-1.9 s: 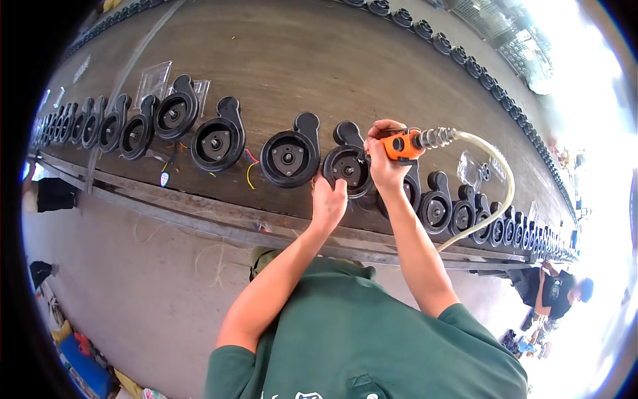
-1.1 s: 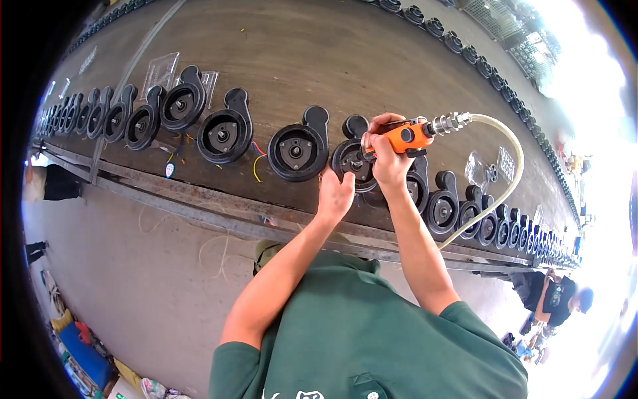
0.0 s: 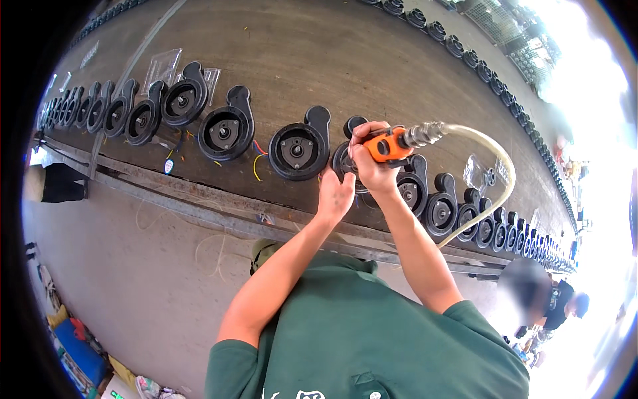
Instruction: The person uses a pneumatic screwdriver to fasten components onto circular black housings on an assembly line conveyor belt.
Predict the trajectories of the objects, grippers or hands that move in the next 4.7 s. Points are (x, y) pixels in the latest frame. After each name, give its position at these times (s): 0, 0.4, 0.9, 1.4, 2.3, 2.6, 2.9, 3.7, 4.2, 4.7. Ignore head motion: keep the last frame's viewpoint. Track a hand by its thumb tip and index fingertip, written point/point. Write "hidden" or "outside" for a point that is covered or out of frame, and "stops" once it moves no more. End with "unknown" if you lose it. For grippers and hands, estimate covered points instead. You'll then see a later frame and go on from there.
orange pneumatic screwdriver: (389, 146) (388, 143) (427, 167) (417, 174) (488, 218) (481, 230) (471, 218) (466, 193) stops
left hand: (349, 175)/(343, 158) (350, 172)/(342, 158) (349, 172)/(347, 159) (347, 172)/(344, 161) (390, 206)/(391, 195) (389, 205)/(403, 179) (385, 203)/(399, 179) (386, 200)/(390, 185) stops
right hand: (354, 145)/(358, 132) (353, 142)/(360, 132) (397, 158)/(405, 144) (388, 166)/(394, 155) (468, 192)/(483, 186) (468, 211)/(479, 206) (455, 200)/(465, 195) (447, 178)/(454, 173) stops

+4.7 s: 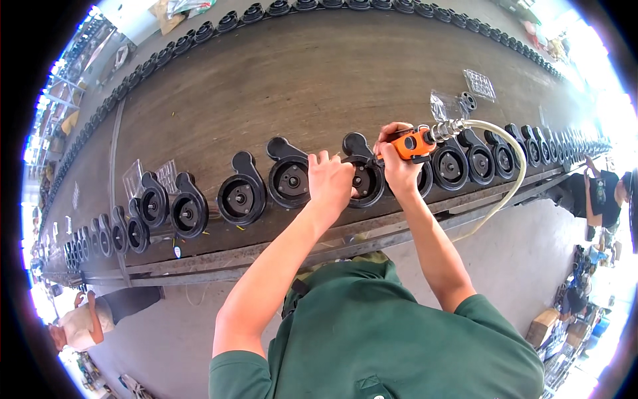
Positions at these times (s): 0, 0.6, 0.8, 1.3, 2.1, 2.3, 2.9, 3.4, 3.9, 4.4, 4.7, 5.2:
orange pneumatic screwdriver: (412, 145) (411, 142) (405, 143) (396, 136) (407, 140) (405, 141) (404, 137) (408, 138) (405, 141) (389, 140) (393, 134) (398, 134)
right hand: (381, 142)/(386, 132) (379, 142)/(383, 131) (374, 144)/(378, 134) (368, 141)/(370, 132) (377, 140)/(380, 131) (374, 141)/(379, 132) (373, 139)/(376, 130) (379, 139)/(381, 131) (374, 142)/(377, 133) (361, 143)/(363, 136) (366, 139)/(367, 134) (371, 139)/(372, 133)

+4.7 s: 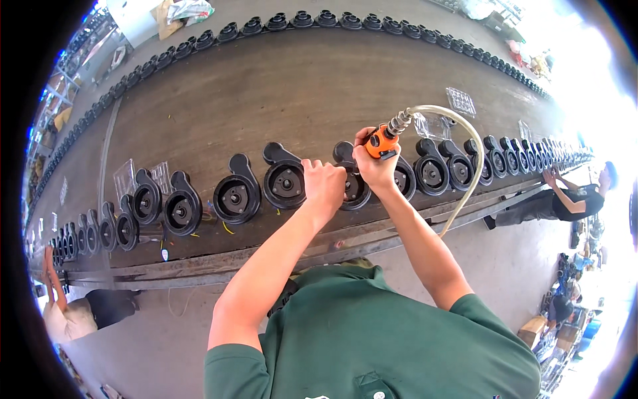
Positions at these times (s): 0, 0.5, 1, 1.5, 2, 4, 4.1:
orange pneumatic screwdriver: (381, 142) (385, 142) (401, 165) (398, 167) (395, 173) (392, 162) (387, 159)
right hand: (356, 146)/(357, 141) (360, 146)/(362, 140) (375, 169)/(377, 155) (371, 171)/(372, 158) (366, 174)/(371, 163) (360, 163)/(362, 150) (357, 161)/(359, 147)

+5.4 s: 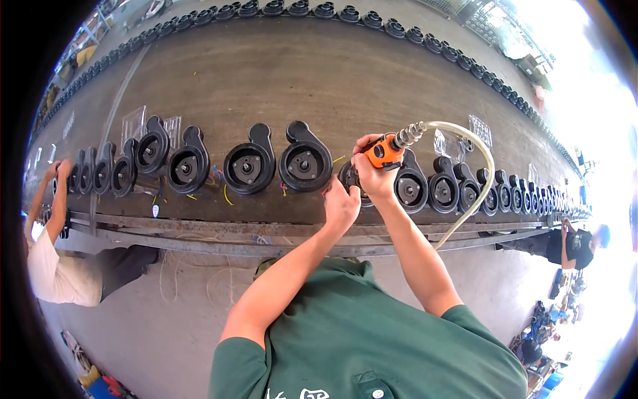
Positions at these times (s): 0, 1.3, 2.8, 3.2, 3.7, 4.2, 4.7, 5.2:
orange pneumatic screwdriver: (384, 153) (418, 153) (426, 155) (407, 178) (419, 154) (407, 148) (410, 141) (422, 177)
right hand: (357, 153)/(357, 147) (392, 147)/(397, 138) (399, 150)/(404, 139) (382, 170)/(384, 161) (390, 153)/(393, 142) (382, 149)/(385, 140) (384, 139)/(387, 132) (392, 173)/(399, 162)

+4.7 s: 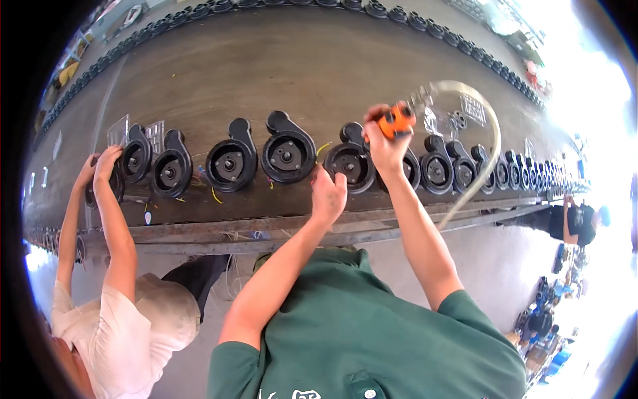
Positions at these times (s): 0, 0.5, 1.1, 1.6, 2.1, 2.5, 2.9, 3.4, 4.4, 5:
orange pneumatic screwdriver: (396, 121) (412, 158) (406, 188) (395, 172) (379, 188) (423, 213) (498, 196) (487, 175) (491, 178) (481, 198)
left hand: (338, 172)/(328, 166) (339, 175)/(331, 169) (341, 176)/(332, 169) (340, 177)/(331, 167) (329, 178)/(325, 165) (333, 180)/(334, 170) (329, 176)/(324, 166) (315, 185)/(298, 182) (384, 177)/(385, 166) (385, 187)/(385, 158)
right hand: (368, 121)/(370, 114) (380, 156)/(385, 144) (372, 179)/(378, 169) (363, 171)/(368, 160) (359, 177)/(362, 168) (389, 189)/(395, 182) (480, 182)/(487, 175) (469, 170)/(474, 162) (473, 172)/(476, 165) (462, 188)/(466, 182)

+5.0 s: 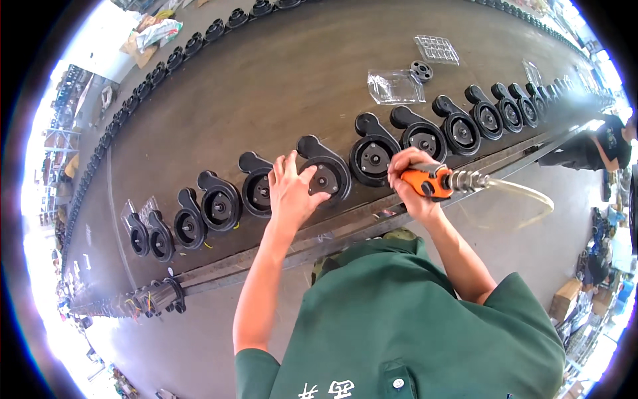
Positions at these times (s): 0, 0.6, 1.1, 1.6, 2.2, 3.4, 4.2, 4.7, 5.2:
orange pneumatic screwdriver: (428, 182) (428, 183) (419, 162) (383, 146) (363, 141) (354, 124) (334, 129) (328, 124) (365, 137)
right hand: (395, 177)/(395, 169) (392, 176)/(396, 169) (384, 165)/(386, 149) (342, 155)/(343, 142) (325, 151)/(325, 141) (321, 140)/(319, 129) (308, 148)/(306, 138) (307, 146)/(304, 138) (333, 155)/(330, 142)

